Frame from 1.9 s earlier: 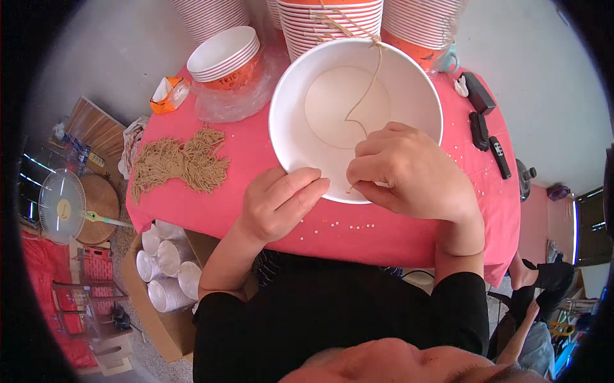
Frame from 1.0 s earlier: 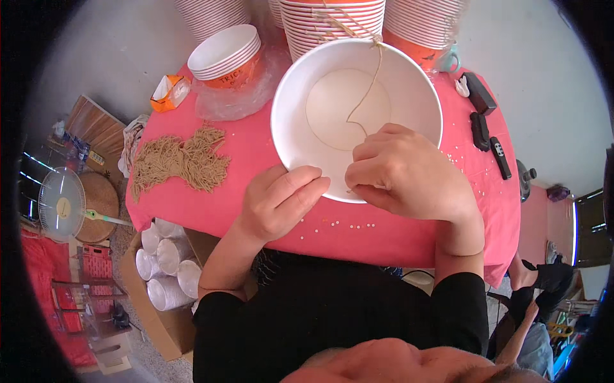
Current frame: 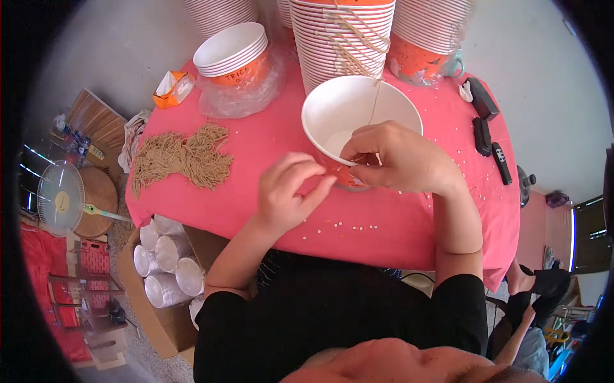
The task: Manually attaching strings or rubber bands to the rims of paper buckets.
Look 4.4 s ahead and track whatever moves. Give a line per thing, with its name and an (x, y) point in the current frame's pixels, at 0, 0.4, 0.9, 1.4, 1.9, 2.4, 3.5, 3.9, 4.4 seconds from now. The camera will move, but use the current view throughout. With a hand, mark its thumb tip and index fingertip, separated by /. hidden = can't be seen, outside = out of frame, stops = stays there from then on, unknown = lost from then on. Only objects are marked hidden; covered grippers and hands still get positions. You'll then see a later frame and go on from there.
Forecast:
piece of tan twine: (374, 103) (374, 108) (371, 107) (372, 109) (373, 109) (374, 109) (336, 155) (339, 152) (329, 161)
left hand: (330, 174)/(321, 166) (322, 166)/(318, 162) (306, 158)/(305, 144) (321, 166)/(322, 156) (304, 147)/(306, 139) (321, 154)/(321, 149) (323, 162)/(326, 162) (320, 164)/(320, 159) (324, 168)/(326, 164)
right hand: (360, 173)/(354, 164) (355, 169)/(351, 161) (351, 157)/(339, 147) (340, 159)/(338, 159) (352, 161)/(346, 155) (347, 149)/(341, 147) (345, 163)/(338, 154) (355, 157)/(359, 152) (338, 163)/(341, 156)

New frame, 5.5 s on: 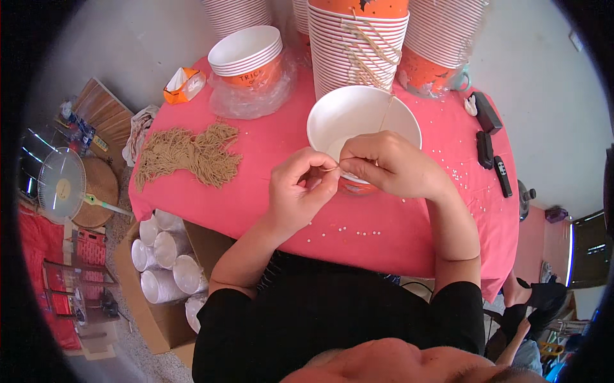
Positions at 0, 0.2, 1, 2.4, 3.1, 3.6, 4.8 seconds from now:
piece of tan twine: (381, 124) (381, 124) (346, 146) (385, 119) (383, 121) (385, 114) (385, 112)
left hand: (334, 174)/(332, 168) (336, 173)/(333, 168) (327, 169)/(327, 163) (340, 175)/(338, 165) (337, 174)/(336, 169) (325, 166)/(324, 162) (313, 157)/(319, 164)
right hand: (349, 168)/(351, 166) (347, 168)/(353, 170) (368, 146)/(367, 143) (356, 171)/(357, 166) (350, 170)/(356, 171) (344, 169)/(352, 165) (339, 174)/(326, 156)

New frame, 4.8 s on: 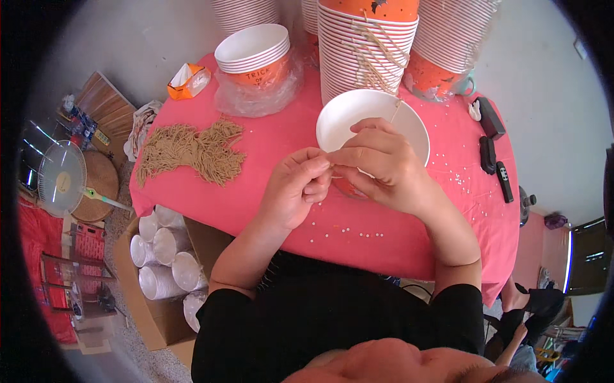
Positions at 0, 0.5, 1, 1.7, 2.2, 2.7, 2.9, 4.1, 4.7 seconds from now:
piece of tan twine: (393, 115) (394, 116) (339, 172) (345, 163) (347, 160) (356, 166) (362, 163) (360, 165) (380, 143)
left hand: (321, 157)/(326, 164) (323, 161)/(327, 169) (324, 160)/(331, 163) (325, 165)/(325, 162) (326, 170)/(325, 168) (324, 160)/(324, 152) (355, 172)/(355, 162) (355, 173)/(354, 164) (341, 176)/(339, 170)
right hand: (346, 175)/(334, 157) (346, 173)/(339, 161) (346, 163)/(347, 155) (361, 165)/(361, 158) (363, 162)/(369, 156) (373, 166)/(376, 160) (374, 166)/(375, 158) (372, 161)/(372, 155) (409, 128)/(413, 123)

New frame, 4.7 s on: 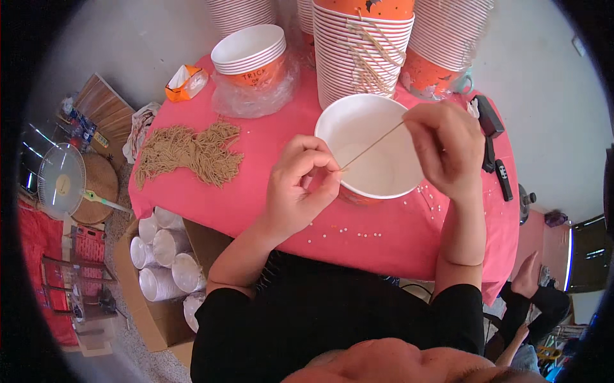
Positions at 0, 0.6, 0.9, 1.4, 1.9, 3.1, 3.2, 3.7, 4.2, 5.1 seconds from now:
orange paper bucket with white interior: (370, 149) (375, 152) (374, 152) (374, 152) (376, 153) (412, 14) outside outside outside outside
piece of tan twine: (376, 143) (383, 132) (381, 132) (381, 132) (387, 139) hidden hidden hidden hidden hidden
left hand: (337, 176)/(335, 170) (335, 178)/(334, 168) (318, 168)/(318, 158) (317, 170)/(319, 162) (326, 176)/(331, 159) (298, 113)/(302, 113) (306, 118)/(309, 119) (318, 140)/(319, 136) (318, 140)/(318, 135) (297, 120)/(291, 103)
right hand: (405, 126)/(409, 122) (425, 98)/(425, 96) (425, 100)/(424, 97) (420, 102)/(421, 98) (426, 113)/(428, 109) outside unknown

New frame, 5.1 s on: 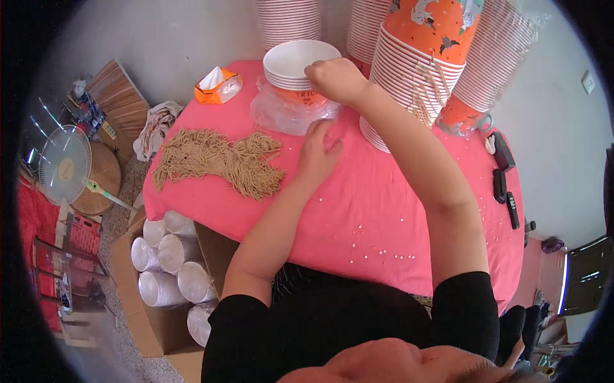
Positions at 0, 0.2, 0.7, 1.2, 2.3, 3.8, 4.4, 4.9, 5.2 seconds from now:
orange paper bucket with white interior: (300, 61) (306, 68) (307, 62) (347, 73) (378, 166) (384, 160) (387, 164) stops
piece of tan twine: hidden hidden hidden hidden hidden (270, 160) (346, 210) (319, 210) (318, 208)
left hand: (340, 143)/(336, 125) (333, 133)/(316, 104) (331, 131)/(309, 95) (311, 125)/(304, 109) (322, 128)/(334, 125) (267, 169)/(265, 166) (350, 212)/(352, 210) (370, 227)/(372, 221) (370, 222)/(369, 217)
right hand: (316, 81)/(315, 78) (319, 101)/(321, 94) (319, 79)/(321, 74) (395, 87)/(400, 70) (411, 202)/(410, 195) (403, 202)/(402, 196) (398, 210)/(395, 196) (387, 231)/(389, 221) (385, 226)/(390, 216)

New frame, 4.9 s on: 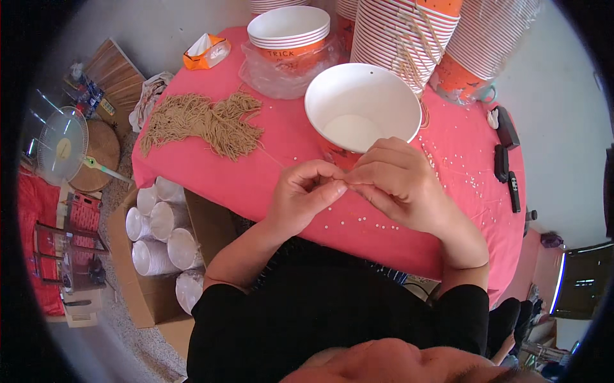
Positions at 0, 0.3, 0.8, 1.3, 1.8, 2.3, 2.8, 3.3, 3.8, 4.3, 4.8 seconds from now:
orange paper bucket with white interior: (362, 114) (362, 114) (362, 114) (362, 114) (362, 114) (372, 120) (371, 121) (373, 122) (379, 126) (382, 126) (386, 131)
piece of tan twine: (280, 164) (280, 162) (279, 162) (278, 165) (279, 162) (275, 159) (275, 158) (275, 159) (272, 158) (272, 160) (354, 141)
left hand: (340, 186)/(343, 180) (341, 181)/(340, 176) (339, 183)/(339, 179) (344, 185)/(340, 180) (346, 178)/(342, 176) (339, 159)/(332, 158) (340, 156)/(333, 154) (341, 159)/(335, 159) (342, 156)/(336, 156) (343, 155)/(335, 155) (316, 158)/(313, 143)
right hand: (358, 192)/(358, 179) (356, 186)/(360, 173) (358, 190)/(361, 176) (360, 191)/(369, 182) (373, 187)/(381, 177) (386, 163)/(387, 153) (384, 167)/(384, 156) (380, 171)/(378, 158) (374, 155)/(366, 145) (358, 149)/(351, 146) (459, 107)/(465, 103)

